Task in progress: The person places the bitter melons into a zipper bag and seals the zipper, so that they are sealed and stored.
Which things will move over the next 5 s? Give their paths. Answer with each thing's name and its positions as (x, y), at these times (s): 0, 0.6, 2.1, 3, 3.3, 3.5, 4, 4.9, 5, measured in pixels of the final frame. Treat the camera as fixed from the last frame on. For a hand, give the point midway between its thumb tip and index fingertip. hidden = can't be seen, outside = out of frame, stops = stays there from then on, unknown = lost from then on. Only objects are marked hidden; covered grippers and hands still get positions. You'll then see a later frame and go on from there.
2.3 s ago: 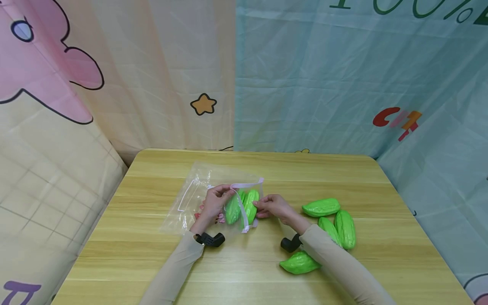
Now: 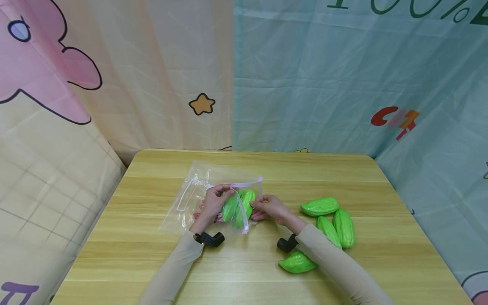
right hand: (250, 206) (252, 206) (275, 231) (289, 249) (293, 253) (294, 254) (296, 256) (300, 261) (300, 262)

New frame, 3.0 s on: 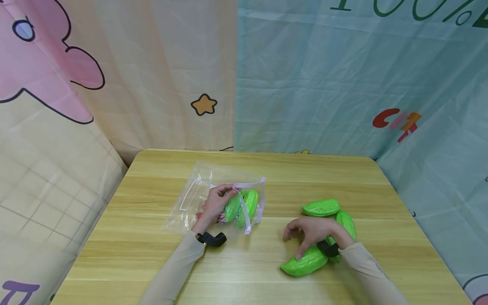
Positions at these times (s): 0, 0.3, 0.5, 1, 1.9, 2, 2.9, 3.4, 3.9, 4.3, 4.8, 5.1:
green bitter melon: (304, 263) (304, 263) (304, 263) (304, 263) (304, 263) (304, 263) (295, 252) (291, 243) (289, 240) (288, 237) (286, 232) (284, 229)
right hand: (291, 250) (294, 254) (296, 255) (297, 257) (301, 263) (301, 263) (291, 251) (285, 242) (283, 238) (283, 232) (281, 226) (279, 223)

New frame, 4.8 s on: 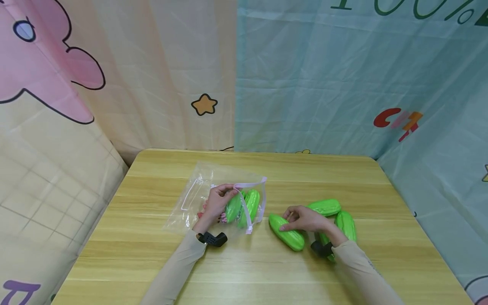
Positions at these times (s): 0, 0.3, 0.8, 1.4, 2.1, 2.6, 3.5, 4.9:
green bitter melon: (287, 232) (285, 230) (283, 228) (281, 221) (278, 214) (276, 209) (271, 202) (267, 202)
right hand: (282, 226) (280, 223) (279, 222) (279, 215) (278, 208) (276, 204) (274, 197) (270, 198)

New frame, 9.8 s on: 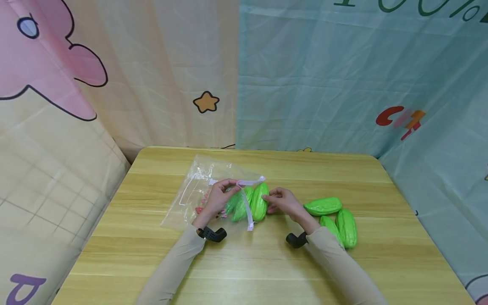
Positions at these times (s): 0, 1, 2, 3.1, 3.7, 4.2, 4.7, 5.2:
green bitter melon: (259, 202) (258, 202) (257, 202) (253, 202) (250, 203) stops
right hand: (264, 197) (262, 199) (262, 198) (258, 198) (255, 201) (255, 203) (257, 205) (270, 202)

